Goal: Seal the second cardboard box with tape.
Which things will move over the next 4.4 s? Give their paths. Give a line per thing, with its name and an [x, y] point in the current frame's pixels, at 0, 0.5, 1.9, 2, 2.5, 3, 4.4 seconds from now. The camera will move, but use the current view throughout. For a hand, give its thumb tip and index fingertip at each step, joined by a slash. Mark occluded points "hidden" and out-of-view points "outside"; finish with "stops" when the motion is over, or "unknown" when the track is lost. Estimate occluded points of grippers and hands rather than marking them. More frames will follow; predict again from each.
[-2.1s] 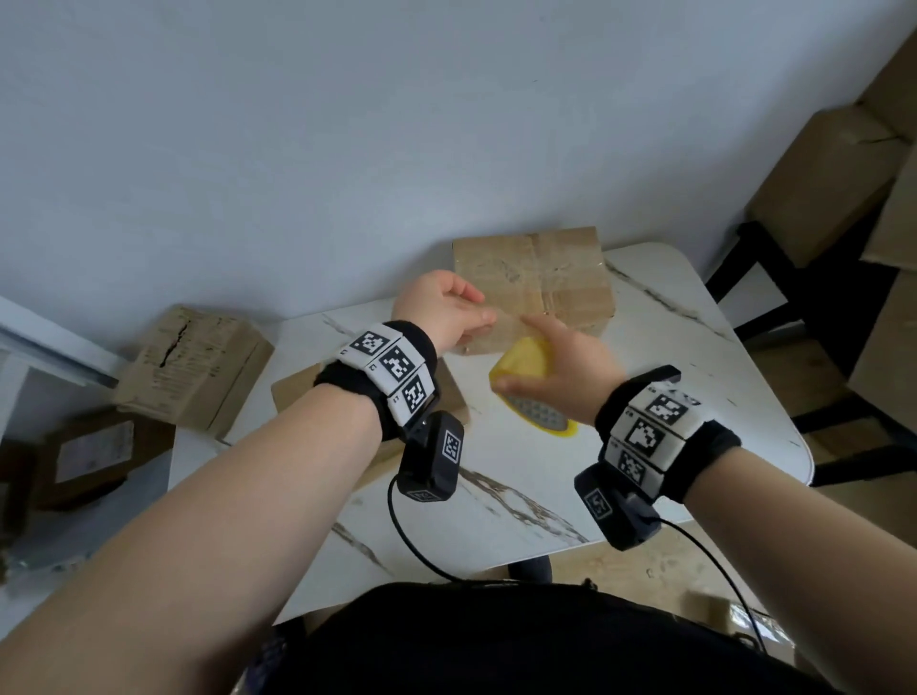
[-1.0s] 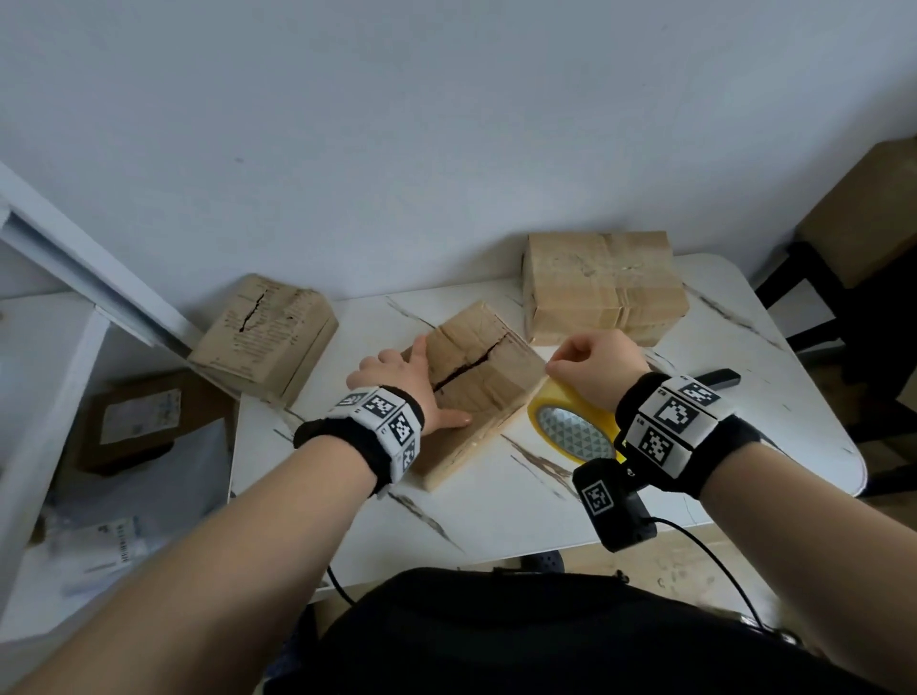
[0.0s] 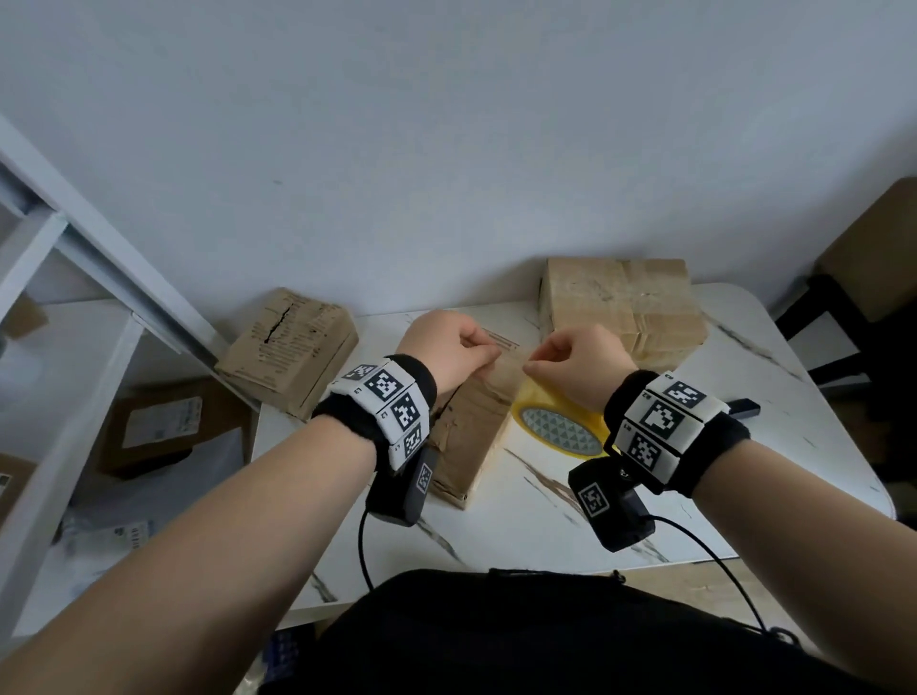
yellow tape roll: [557, 420] [543, 392] [546, 449] [550, 448] [552, 429] [537, 415] [538, 414]
medium flat cardboard box: [464, 416] [464, 416] [452, 401] [453, 402] stops
left hand: [497, 349]/[496, 357] [471, 329]/[468, 339] [498, 439]/[472, 376] [498, 436]/[473, 378] [484, 366]/[486, 379] [450, 347]/[451, 366] [393, 329]/[396, 344]
right hand: [524, 360]/[528, 362] [532, 356]/[534, 362] [515, 383]/[512, 398] [519, 382]/[515, 395] [509, 364]/[507, 370] [505, 371]/[525, 387] [510, 369]/[543, 386]

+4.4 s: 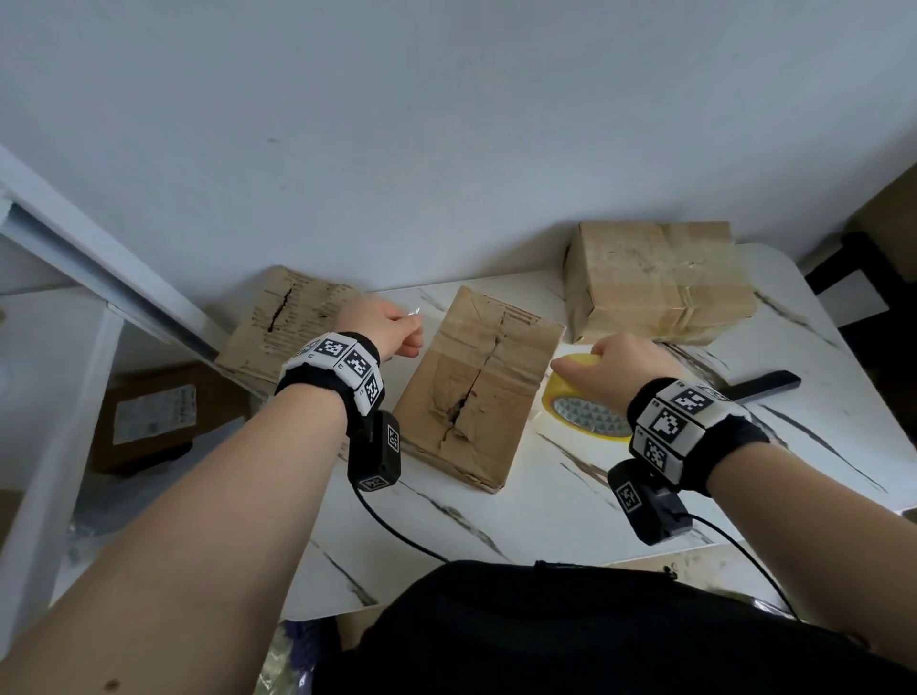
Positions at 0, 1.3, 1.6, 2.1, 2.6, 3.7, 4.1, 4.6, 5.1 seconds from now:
yellow tape roll: [585, 403] [576, 409] [571, 411] [566, 421] [553, 432] [511, 438] [514, 442] [519, 472] [516, 464]
medium flat cardboard box: [476, 387] [476, 382] [470, 372] [476, 364] [472, 364] [471, 349] stops
black utility knife: [757, 387] [757, 387] [757, 387] [757, 387] [757, 387] [561, 338] [502, 349] [502, 346] [560, 388]
left hand: [417, 312]/[423, 330] [545, 407]/[488, 338] [538, 419]/[515, 349] [520, 404]/[527, 351] [488, 397]/[515, 343] [504, 400]/[473, 412] [517, 395]/[478, 388] [498, 412]/[511, 418] [497, 403]/[492, 410]
right hand: [556, 357]/[589, 371] [553, 365]/[576, 384] [554, 366]/[575, 388] [553, 383]/[568, 401] [628, 381]/[621, 368] [558, 361]/[544, 331] [504, 373]/[503, 341] [502, 381]/[506, 338] [577, 376]/[555, 386]

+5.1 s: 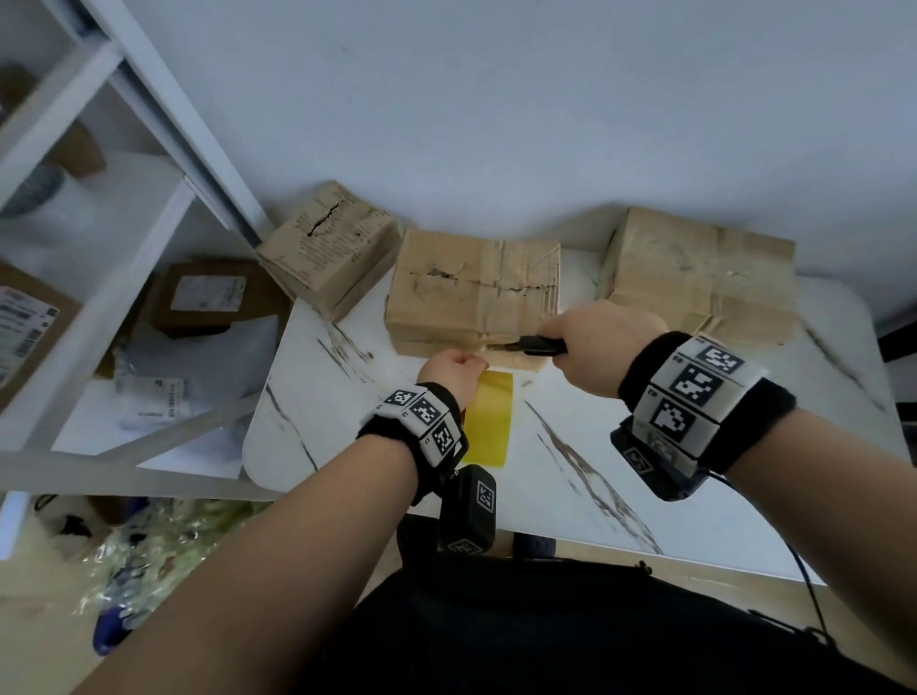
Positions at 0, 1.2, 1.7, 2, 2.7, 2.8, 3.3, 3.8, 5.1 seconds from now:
yellow tape roll: [489, 417] [439, 412] [411, 412] [388, 418] [416, 316] [425, 307] [460, 299] [490, 305] [517, 263]
medium flat cardboard box: [474, 295] [478, 297] [489, 293] [525, 297] [514, 322] stops
black utility knife: [539, 345] [524, 385] stops
left hand: [487, 354]/[484, 362] [441, 351]/[441, 356] [427, 352]/[424, 360] [403, 359]/[402, 367] [437, 238]/[444, 247] [446, 236]/[452, 239] [492, 231]/[487, 221] [510, 245]/[500, 250] [501, 196]/[505, 194]
right hand: [564, 343]/[542, 348] [534, 349]/[555, 350] [521, 328]/[491, 288] [515, 342]/[523, 282] [439, 258]/[437, 251] [448, 248]/[447, 243] [490, 219]/[492, 229] [576, 221]/[549, 244] [537, 300]/[547, 214]

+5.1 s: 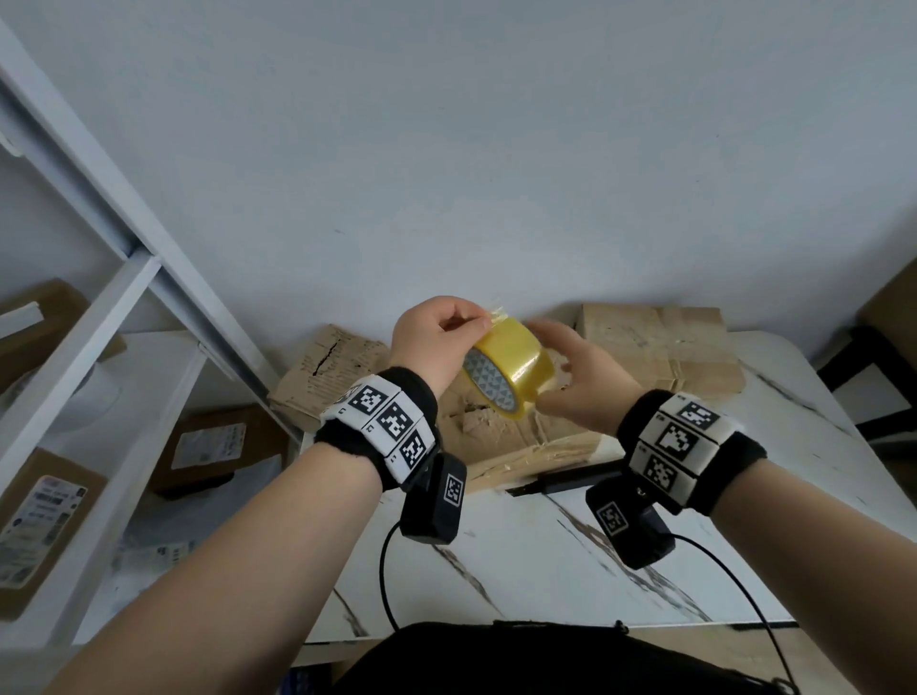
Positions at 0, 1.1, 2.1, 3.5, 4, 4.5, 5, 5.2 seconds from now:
yellow tape roll: [509, 367] [609, 363] [638, 426] [577, 405] [619, 402] [624, 455] [635, 491] [642, 498]
left hand: [485, 318]/[489, 317] [508, 318]/[505, 324] [521, 385]/[495, 346] [472, 368]/[473, 372] [436, 362]/[439, 370] [445, 405]/[448, 412] [449, 422]/[452, 430] [453, 439]/[456, 448]
right hand: [531, 393]/[522, 324] [563, 376]/[566, 339] [590, 395]/[592, 394] [534, 373]/[541, 338] [551, 372]/[595, 374] [555, 416]/[591, 427] [560, 447]/[592, 460] [567, 456]/[612, 470]

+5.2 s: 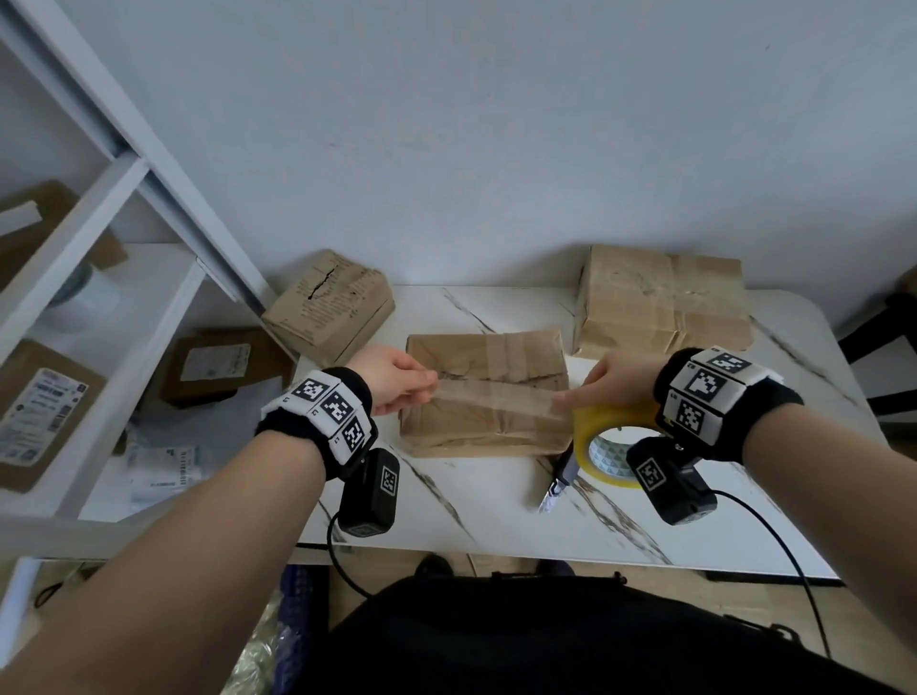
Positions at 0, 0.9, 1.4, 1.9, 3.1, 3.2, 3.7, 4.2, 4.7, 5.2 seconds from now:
yellow tape roll: [616, 444] [614, 377] [601, 385] [598, 390] [594, 391] [593, 391] [608, 382] [565, 262] [547, 307] [491, 332]
medium flat cardboard box: [486, 393] [486, 393] [486, 393] [486, 393] [486, 391] [485, 392] [482, 387] [499, 344] [434, 348] [404, 351]
left hand: [436, 371]/[438, 380] [392, 348]/[396, 365] [389, 349]/[393, 368] [396, 356]/[406, 365] [562, 450]/[530, 357] [560, 456]/[532, 360] [559, 453]/[572, 339] [539, 375]/[491, 252] [430, 394]/[384, 273] [392, 409]/[339, 287]
right hand: [547, 397]/[592, 416] [562, 348]/[589, 351] [551, 353]/[582, 353] [548, 354]/[570, 363] [551, 355]/[570, 364] [551, 356]/[572, 357] [589, 333]/[595, 352] [565, 198]/[577, 235] [491, 272]/[544, 283] [438, 301]/[482, 295]

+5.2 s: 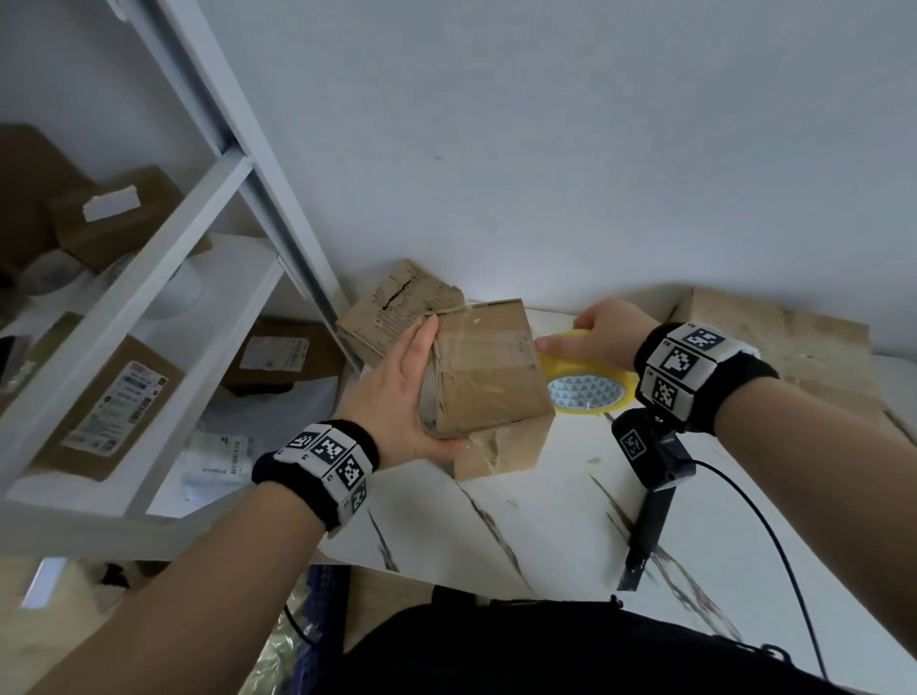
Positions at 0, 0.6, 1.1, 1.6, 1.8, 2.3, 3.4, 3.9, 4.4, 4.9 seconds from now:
yellow tape roll: [585, 377] [589, 385] [625, 377] [697, 349] [660, 357] [662, 404] [642, 419] [629, 424] [632, 424] [677, 331]
medium flat cardboard box: [490, 387] [489, 390] [510, 396] [600, 380] [600, 401] [522, 419] [509, 421] [514, 418] [504, 413] [569, 385]
left hand: [475, 452]/[431, 312] [553, 460]/[551, 314] [559, 458]/[555, 313] [626, 431]/[611, 298] [603, 445]/[569, 314] [479, 497]/[448, 373] [460, 498]/[431, 383] [513, 502]/[490, 382] [598, 479]/[594, 363] [620, 424]/[583, 297]
right hand: [533, 338]/[575, 332] [541, 342]/[586, 362] [590, 322]/[614, 349] [667, 283]/[721, 314] [655, 292]/[658, 324] [595, 360]/[660, 369] [595, 390]/[650, 401] [583, 393]/[635, 407] [596, 389]/[640, 407] [671, 254]/[699, 289]

